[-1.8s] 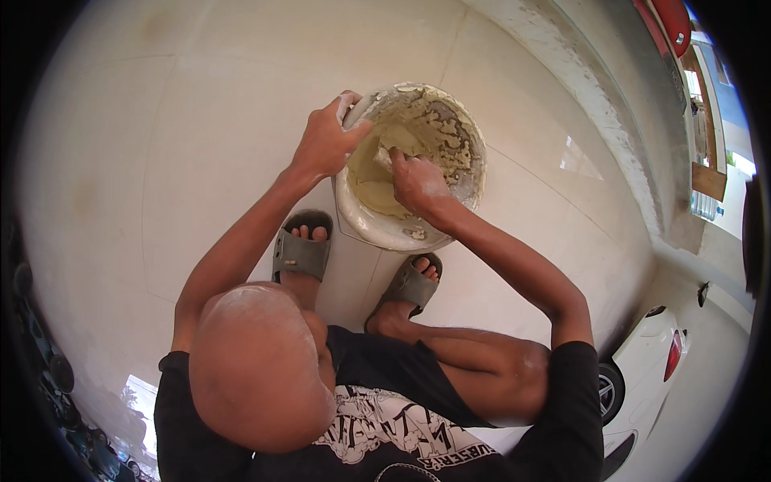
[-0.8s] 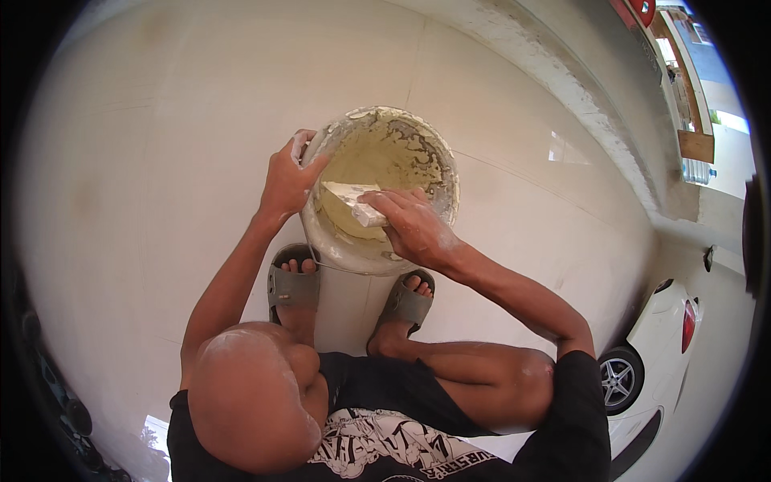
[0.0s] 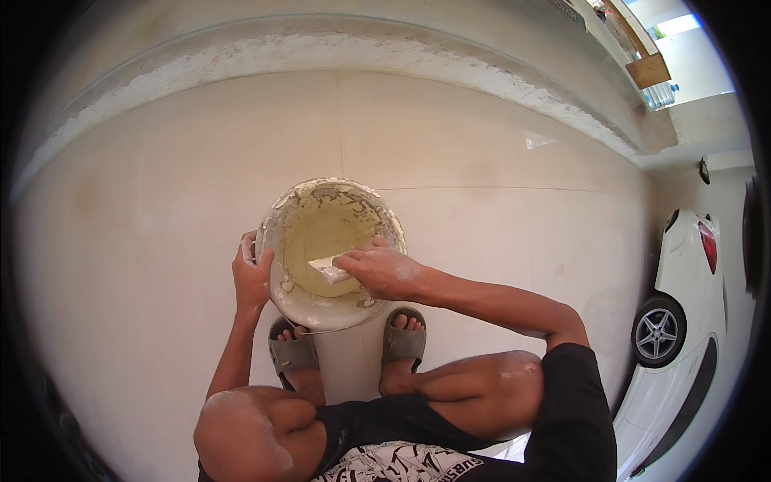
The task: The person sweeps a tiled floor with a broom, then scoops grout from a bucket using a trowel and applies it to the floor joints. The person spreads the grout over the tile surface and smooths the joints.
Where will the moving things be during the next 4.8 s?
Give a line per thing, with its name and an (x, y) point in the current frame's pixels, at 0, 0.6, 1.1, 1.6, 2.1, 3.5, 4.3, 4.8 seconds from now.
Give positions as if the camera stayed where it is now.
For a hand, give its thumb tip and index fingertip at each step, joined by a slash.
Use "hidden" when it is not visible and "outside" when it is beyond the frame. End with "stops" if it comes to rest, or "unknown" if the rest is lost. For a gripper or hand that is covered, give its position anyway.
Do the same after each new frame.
grout-crusted plastic bucket: (331, 254) (301, 270) (266, 287) (263, 285) (268, 287) (260, 289) stops
flat rectangular grout scraper: (333, 268) (424, 204) (395, 208) (382, 203) (379, 212) (435, 210) (460, 205) (472, 202)
left hand: (270, 251)/(266, 238) (236, 271)/(234, 258) (206, 286)/(207, 278) (200, 282)/(201, 276) (204, 284)/(205, 276) (199, 284)/(200, 274) stops
right hand: (362, 276)/(340, 265) (448, 202)/(433, 193) (400, 225)/(393, 207) (382, 222)/(371, 204) (378, 228)/(368, 210) (443, 223)/(429, 208) (467, 219)/(454, 204) (477, 218)/(466, 204)

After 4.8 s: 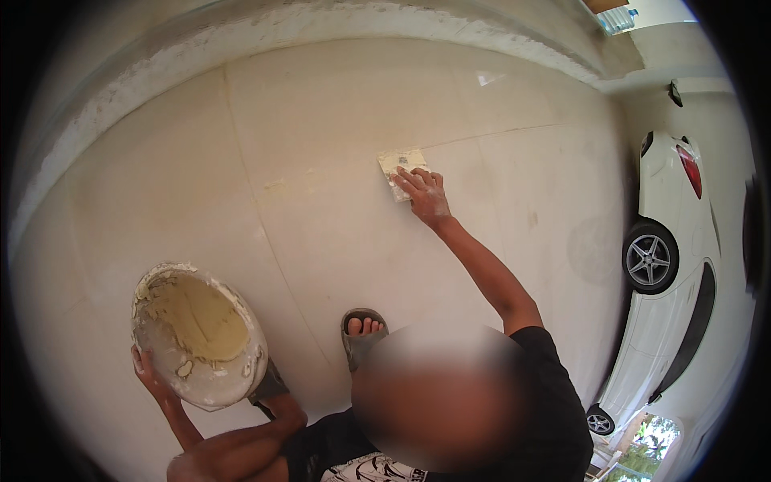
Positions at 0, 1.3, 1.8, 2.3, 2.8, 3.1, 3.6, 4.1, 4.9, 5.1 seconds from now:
grout-crusted plastic bucket: (200, 335) (212, 317) (212, 320) (191, 292) stops
flat rectangular grout scraper: (404, 174) (461, 211) (429, 189) (436, 162) (445, 157) (461, 172) (461, 167) (459, 153) (461, 154) (455, 165)
left hand: (146, 350)/(144, 337) (164, 287)/(164, 277) (176, 295)/(154, 265) (514, 212)/(507, 167) (501, 233)/(486, 216) (518, 209)/(499, 200) (473, 239)/(456, 219) (482, 225)/(459, 217) (465, 264)/(447, 241) (464, 269)/(445, 244)
right hand: (414, 191)/(396, 178) (470, 226)/(465, 208) (429, 204)/(418, 189) (438, 180)/(426, 166) (454, 174)/(439, 158) (470, 188)/(453, 171) (470, 180)/(454, 165) (465, 173)/(453, 157) (466, 176)/(450, 158) (463, 182)/(448, 166)

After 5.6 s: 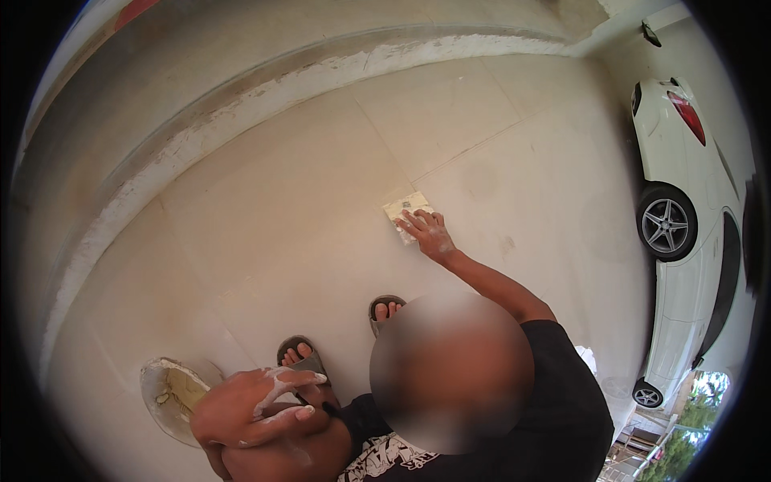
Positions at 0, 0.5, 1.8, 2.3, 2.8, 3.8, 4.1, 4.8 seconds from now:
flat rectangular grout scraper: (410, 216) (409, 215) (430, 188) (406, 197) (377, 215) (317, 252) (291, 264) (263, 279)
left hand: (304, 415)/(313, 381) (321, 405)/(325, 373) (229, 440)/(225, 417) (247, 423)/(215, 399) (238, 459)/(222, 434) (232, 475)/(218, 442) stops
right hand: (420, 231)/(399, 219) (421, 229)/(400, 220) (428, 178)/(431, 166) (412, 186)/(416, 173) (374, 207)/(378, 195) (312, 243)/(320, 225) (287, 257)/(294, 238) (258, 272)/(268, 256)

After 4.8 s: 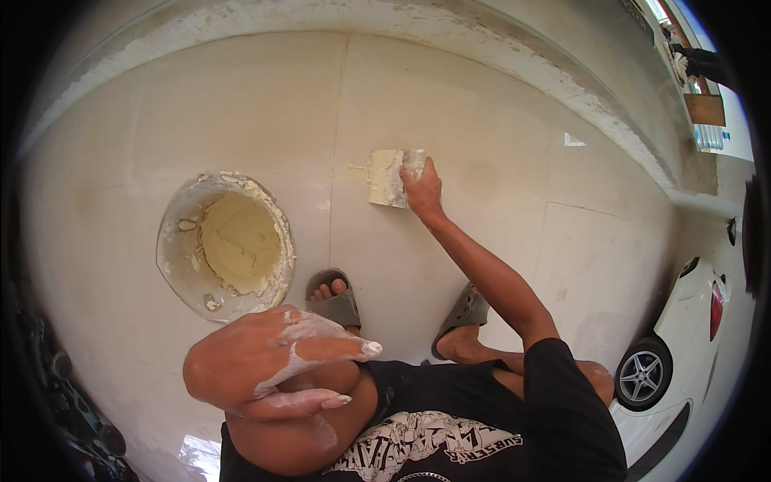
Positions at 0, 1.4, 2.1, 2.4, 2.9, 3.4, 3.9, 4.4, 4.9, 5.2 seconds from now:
flat rectangular grout scraper: (396, 177) (355, 168) (350, 157) (368, 153) (288, 258) (301, 231) (349, 186) (394, 154) (373, 176) (362, 172)
left hand: (336, 412)/(364, 355) (333, 411)/(358, 353) (330, 407)/(354, 349) (209, 310)/(193, 254) (181, 298)/(188, 287) stops
right hand: (401, 168)/(416, 161) (359, 160)/(372, 146) (362, 151)/(371, 135) (372, 145)/(377, 133) (312, 283)/(310, 282) (317, 263)/(303, 257) (362, 200)/(348, 192) (396, 142)/(401, 130) (380, 168)/(392, 162) (369, 165)/(384, 163)

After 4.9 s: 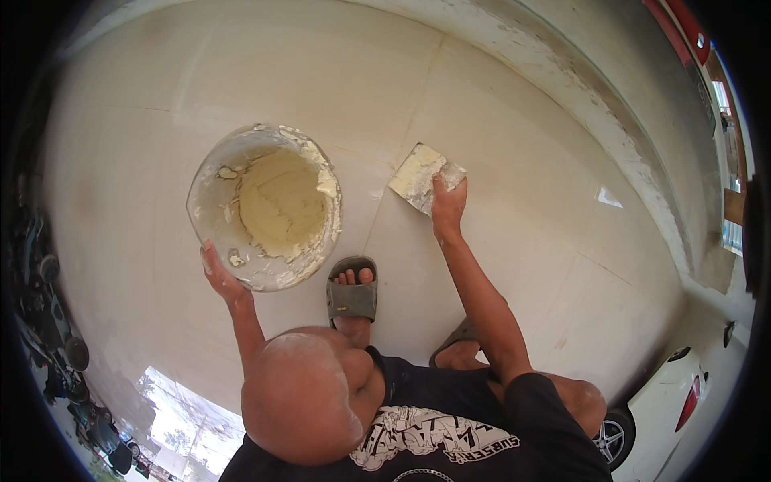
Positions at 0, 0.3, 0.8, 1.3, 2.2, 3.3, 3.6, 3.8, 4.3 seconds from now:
flat rectangular grout scraper: (426, 180) (417, 172) (439, 122) (324, 204) (310, 125) (330, 194) (231, 185) (249, 196) (241, 202)
right hand: (436, 173)/(447, 172) (427, 168)/(440, 170) (453, 123)/(457, 116) (347, 207)/(349, 192) (293, 118)/(285, 92) (306, 190)/(309, 157) (248, 196)/(247, 172) (264, 200)/(258, 182) (263, 209)/(252, 191)

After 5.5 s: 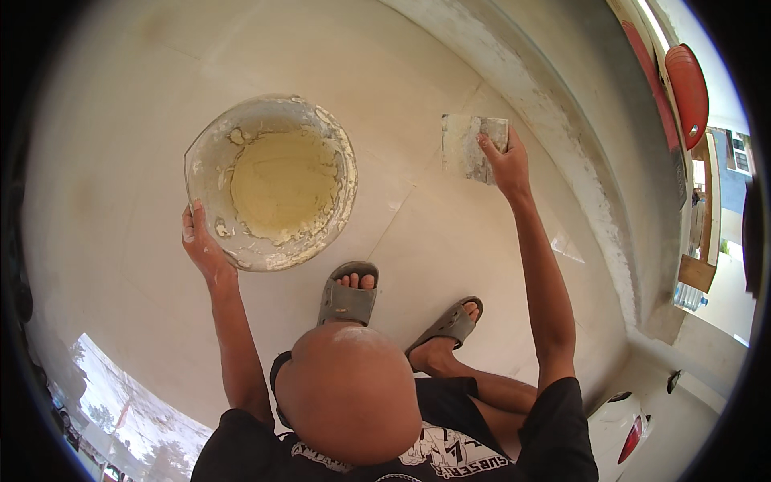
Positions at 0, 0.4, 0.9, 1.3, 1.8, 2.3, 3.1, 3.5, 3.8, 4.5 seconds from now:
grout-crusted plastic bucket: (272, 183) (261, 186) (260, 187) (260, 187) (260, 187) (259, 189) (256, 193) (256, 194) (258, 193) (263, 190)
flat rectangular grout scraper: (475, 149) (418, 205) (436, 184) (419, 194) (420, 203) (479, 145) (487, 93) (485, 99) (482, 104) (455, 146)
left hand: (198, 204)/(205, 197) (193, 212)/(197, 206) (194, 211)/(195, 207) (195, 212)/(198, 206) (194, 211)/(198, 206) (191, 212)/(197, 207) (189, 215)/(191, 210) (190, 216)/(188, 213) (190, 214)/(190, 210) (191, 210)/(197, 205)
right hand: (480, 138)/(486, 131) (406, 225)/(403, 208) (437, 201)/(438, 183) (415, 210)/(411, 192) (427, 212)/(428, 199) (483, 147)/(488, 137) (489, 99)/(491, 87) (489, 106)/(491, 96) (488, 112)/(488, 102) (461, 156)/(460, 142)

